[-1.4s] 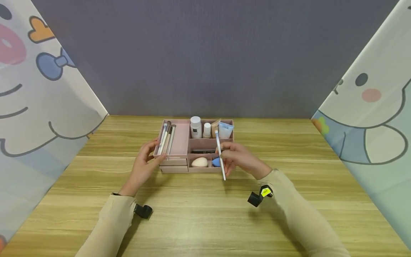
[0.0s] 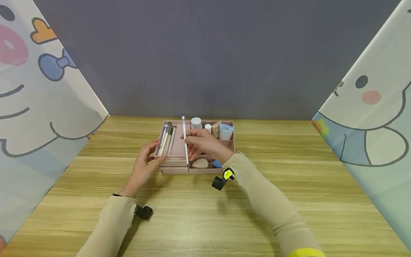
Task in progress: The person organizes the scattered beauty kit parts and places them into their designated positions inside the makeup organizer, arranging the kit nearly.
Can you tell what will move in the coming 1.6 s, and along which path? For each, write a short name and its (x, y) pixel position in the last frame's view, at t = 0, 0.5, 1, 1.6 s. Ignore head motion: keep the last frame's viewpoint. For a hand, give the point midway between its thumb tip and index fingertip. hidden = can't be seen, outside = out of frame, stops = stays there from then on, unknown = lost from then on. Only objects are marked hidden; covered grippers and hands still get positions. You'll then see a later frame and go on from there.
slim white makeup brush: (186, 141) (180, 135) (180, 133) hidden

